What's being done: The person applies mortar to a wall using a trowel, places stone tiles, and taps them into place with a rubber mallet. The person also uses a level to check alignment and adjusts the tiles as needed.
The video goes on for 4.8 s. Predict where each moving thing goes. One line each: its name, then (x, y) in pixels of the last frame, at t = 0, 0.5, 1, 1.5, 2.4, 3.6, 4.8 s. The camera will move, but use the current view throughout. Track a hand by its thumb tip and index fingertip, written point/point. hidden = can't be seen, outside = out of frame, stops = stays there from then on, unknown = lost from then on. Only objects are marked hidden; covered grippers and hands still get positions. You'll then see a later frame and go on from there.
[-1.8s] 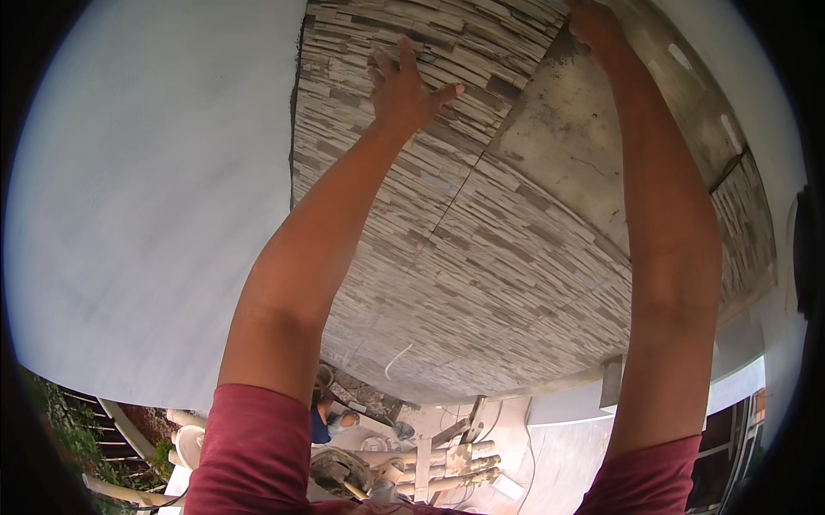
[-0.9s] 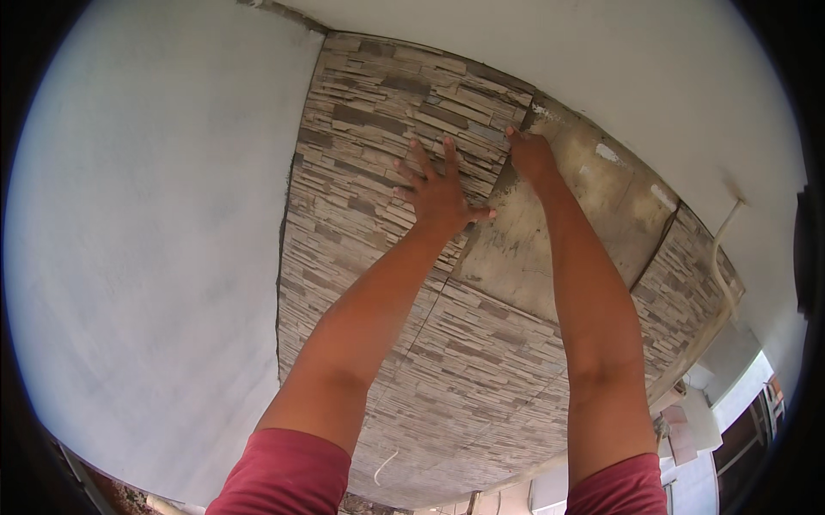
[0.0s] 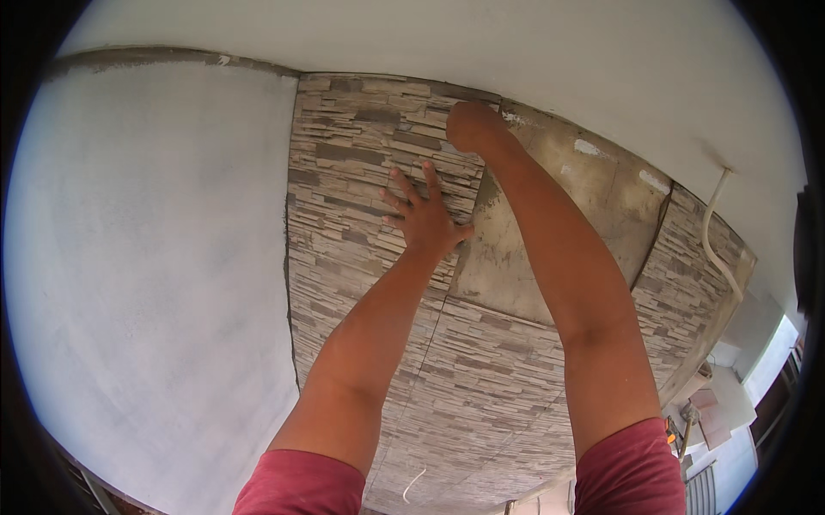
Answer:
rubber mallet with wooden handle: (688, 425) (688, 425) (688, 425) (681, 430) (712, 418) (444, 128) (464, 131)
left hand: (470, 229)/(425, 164) (466, 228)/(419, 162) (431, 209)/(392, 151) (429, 211)/(374, 148) (444, 219)/(383, 151) (468, 218)/(410, 157) (442, 229)/(403, 155)
right hand: (459, 132)/(461, 133) (456, 126)/(460, 131) (545, 446)/(546, 445) (666, 460)/(663, 468) (686, 457)/(683, 450) (488, 199)/(494, 161) (489, 178)/(496, 151)

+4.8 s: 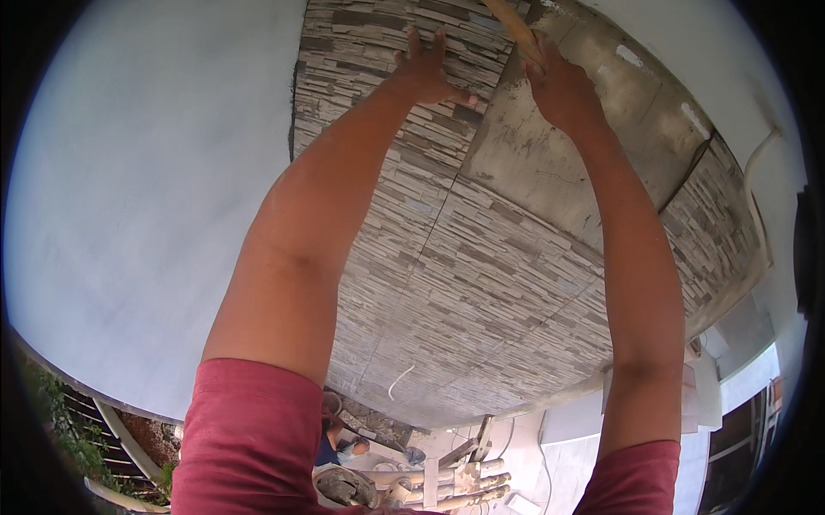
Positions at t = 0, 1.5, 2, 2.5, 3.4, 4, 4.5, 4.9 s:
rubber mallet with wooden handle: (505, 15) hidden (390, 438) outside outside outside outside outside
dark mortar bucket with trowel: (344, 489) (344, 489) (344, 489) (349, 489) (455, 482) (472, 485) (468, 491) (468, 491)

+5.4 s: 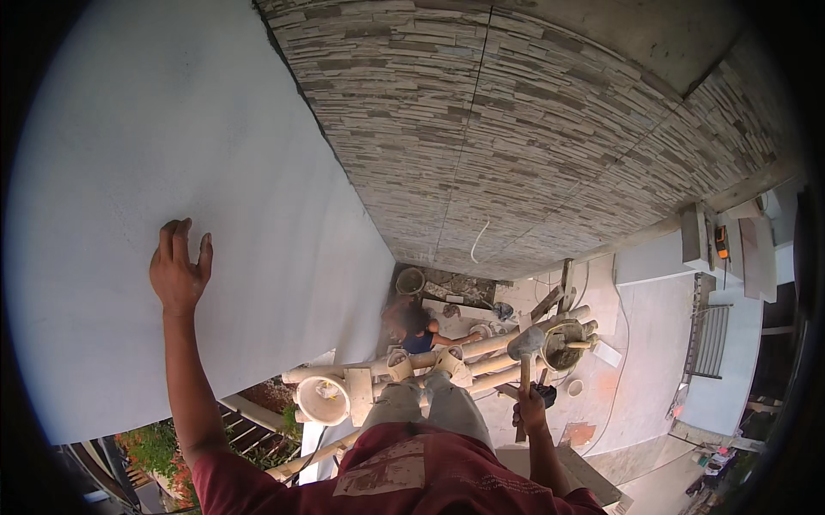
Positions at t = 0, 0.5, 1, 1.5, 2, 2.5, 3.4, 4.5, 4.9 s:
rubber mallet with wooden handle: (526, 359) (710, 215) (712, 59) (680, 41) (432, 31) (435, 11) (454, 8) outside outside
left hand: (200, 232)/(183, 219) outside outside outside outside outside outside outside outside
right hand: (522, 388)/(518, 395) (722, 202)/(721, 194) (710, 33)/(711, 33) (660, 15)/(661, 12) (434, 47)/(464, 38) (441, 30)/(470, 36) (457, 43)/(479, 54) outside outside

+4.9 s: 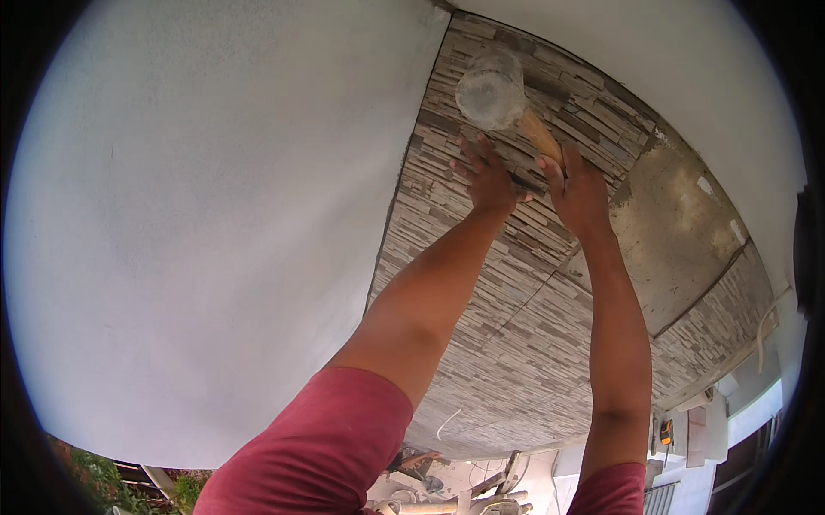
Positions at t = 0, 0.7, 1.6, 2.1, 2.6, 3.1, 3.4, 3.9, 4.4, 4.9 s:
rubber mallet with wooden handle: (516, 113) (489, 137) (445, 223) (436, 228) (452, 222) (455, 213) (454, 213) (485, 129) (539, 108) (533, 98)
left hand: (528, 199)/(477, 138) (532, 198)/(491, 150) unknown
right hand: (540, 160)/(559, 164) (520, 173)/(544, 172) (476, 228)/(484, 187) (469, 225)/(480, 183) (488, 227)/(489, 167) (489, 219)/(511, 190) (489, 219)/(505, 182) (517, 162)/(547, 162) (553, 149)/(575, 159) (557, 158)/(574, 168)

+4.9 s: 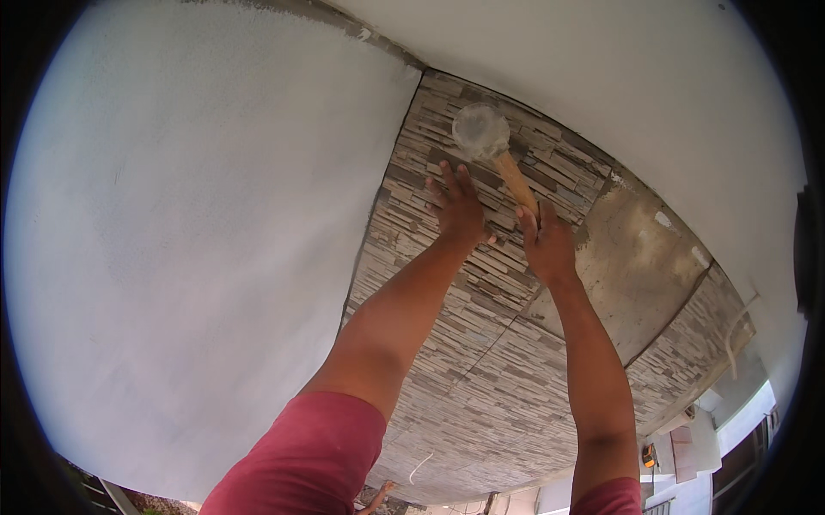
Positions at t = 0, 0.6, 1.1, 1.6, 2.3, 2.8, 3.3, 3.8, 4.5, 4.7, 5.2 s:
rubber mallet with wooden handle: (498, 154) (472, 141) (476, 152) (516, 318) (472, 334) (476, 314) (501, 253) (490, 183) (484, 202) (476, 311) (470, 319)
left hand: (493, 236)/(460, 165) (492, 243)/(462, 169) (490, 237)/(463, 171) (492, 241)/(454, 167) (468, 257)/(508, 193) (466, 251)/(508, 192) (465, 243)/(483, 193) unknown
right hand: (519, 210)/(535, 219) (497, 191)/(516, 199) (495, 210)/(514, 221) (504, 347)/(514, 354) (475, 357)/(490, 362) (472, 349)/(486, 358) (504, 296)/(514, 305) (501, 237)/(518, 249) (493, 258)/(509, 267) (478, 341)/(496, 338) (473, 352)/(489, 355)

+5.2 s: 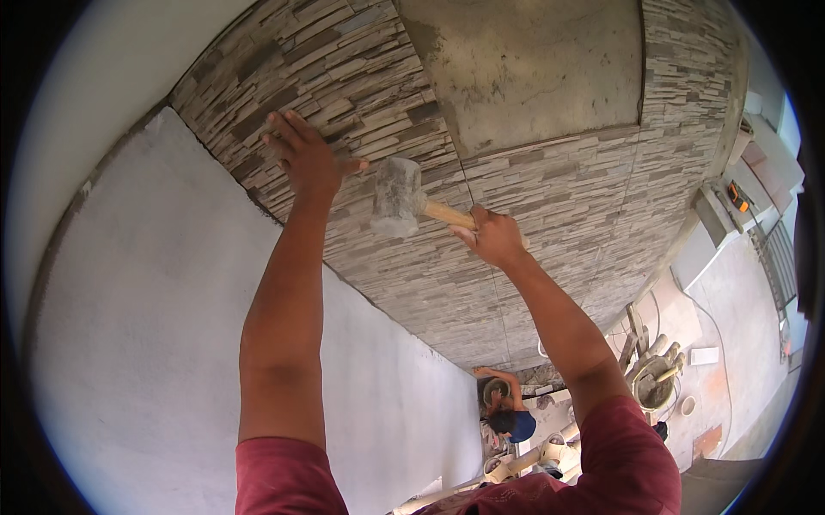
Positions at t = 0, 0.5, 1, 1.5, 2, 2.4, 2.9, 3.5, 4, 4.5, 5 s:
rubber mallet with wooden handle: (421, 206) (434, 206) (353, 267) (309, 243) (339, 269) (411, 226) (412, 183) (404, 137) (432, 108) (379, 167) (353, 205)
left hand: (366, 163)/(286, 113) (349, 169)/(285, 112) (346, 126)/(322, 35) (339, 132)/(315, 38) (331, 123)/(315, 37) unknown
right hand: (452, 233)/(473, 221) (454, 246)/(472, 252) (404, 268)/(420, 247) (351, 254)/(373, 238) (382, 289)/(402, 270) (440, 246)/(462, 233) (442, 220)/(468, 215) (442, 174)/(469, 169) (465, 144)/(498, 149) (425, 185)/(452, 166) (385, 202)/(408, 175)

